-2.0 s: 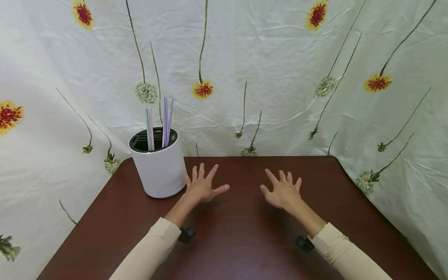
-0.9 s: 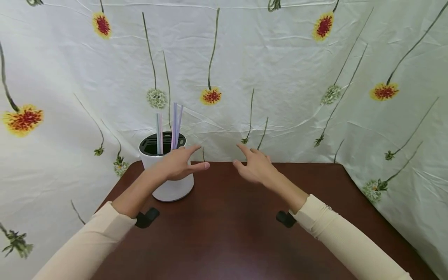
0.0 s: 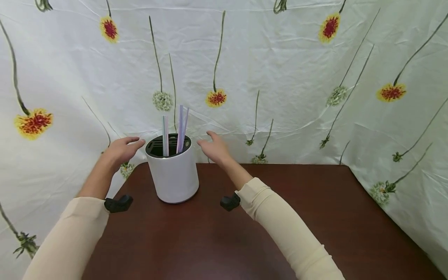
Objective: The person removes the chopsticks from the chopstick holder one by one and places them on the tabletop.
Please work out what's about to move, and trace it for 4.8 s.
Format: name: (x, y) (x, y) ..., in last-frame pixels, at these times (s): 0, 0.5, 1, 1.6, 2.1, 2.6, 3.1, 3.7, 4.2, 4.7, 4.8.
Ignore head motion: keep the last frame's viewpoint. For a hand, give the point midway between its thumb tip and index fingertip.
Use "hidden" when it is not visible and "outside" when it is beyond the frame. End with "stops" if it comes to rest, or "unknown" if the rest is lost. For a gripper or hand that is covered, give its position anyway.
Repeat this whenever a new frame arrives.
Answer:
white cylindrical chopstick holder: (173, 172) (172, 171) (176, 170) (210, 176) (245, 179) (250, 180) stops
purple straw-like chopstick: (186, 128) (186, 128) (186, 128) (186, 128) (186, 128) (186, 128) (186, 128) (186, 128) (271, 138) stops
left hand: (132, 138) (139, 144) (145, 146) (182, 151) (217, 154) (219, 149) (222, 148) stops
right hand: (194, 135) (186, 142) (185, 147) (220, 151) (257, 155) (262, 157) (262, 158) (267, 144) (260, 146) stops

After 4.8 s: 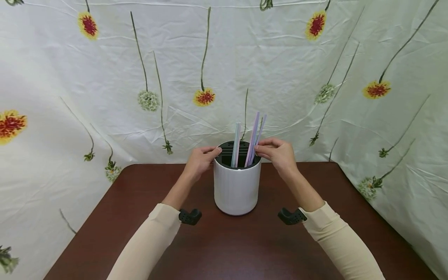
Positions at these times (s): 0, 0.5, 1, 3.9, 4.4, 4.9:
purple straw-like chopstick: (259, 138) (265, 129) (301, 110) hidden hidden (334, 203)
right hand: (247, 146) (256, 128) (294, 104) unknown

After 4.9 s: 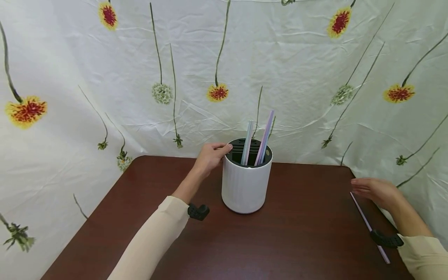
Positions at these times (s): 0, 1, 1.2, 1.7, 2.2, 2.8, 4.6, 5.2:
light blue straw-like chopstick: (267, 142) (267, 142) (267, 142) (267, 142) (266, 141) (273, 130) (357, 199) hidden
right hand: (341, 182) (277, 143) (270, 142) (259, 141) (256, 143) (264, 130) (344, 186) unknown

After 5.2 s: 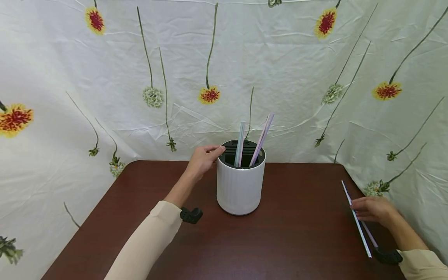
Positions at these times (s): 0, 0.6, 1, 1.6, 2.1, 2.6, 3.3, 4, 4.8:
purple straw-like chopstick: (262, 140) (262, 140) (262, 140) (262, 140) (262, 140) (262, 140) (262, 140) (261, 140) (268, 131)

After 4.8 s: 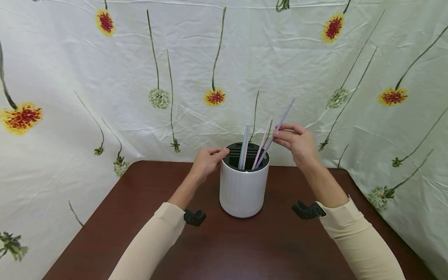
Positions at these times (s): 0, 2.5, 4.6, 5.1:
purple straw-like chopstick: (275, 134) (353, 224) (351, 229) (351, 229)
right hand: (266, 130) (338, 211) (340, 207) (314, 176)

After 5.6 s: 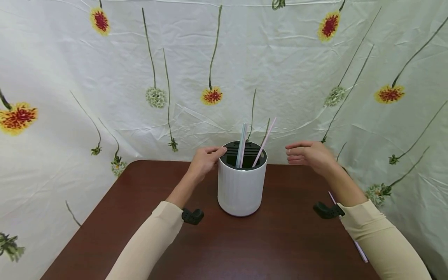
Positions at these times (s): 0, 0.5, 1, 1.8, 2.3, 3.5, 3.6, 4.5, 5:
pink straw-like chopstick: (265, 142) (265, 142) (264, 142) (267, 136) (294, 114) (340, 182) (341, 191) (341, 212) (341, 222)
right hand: (278, 149) (259, 145) (253, 144) (257, 134) (287, 105) (331, 169) (331, 178) unknown

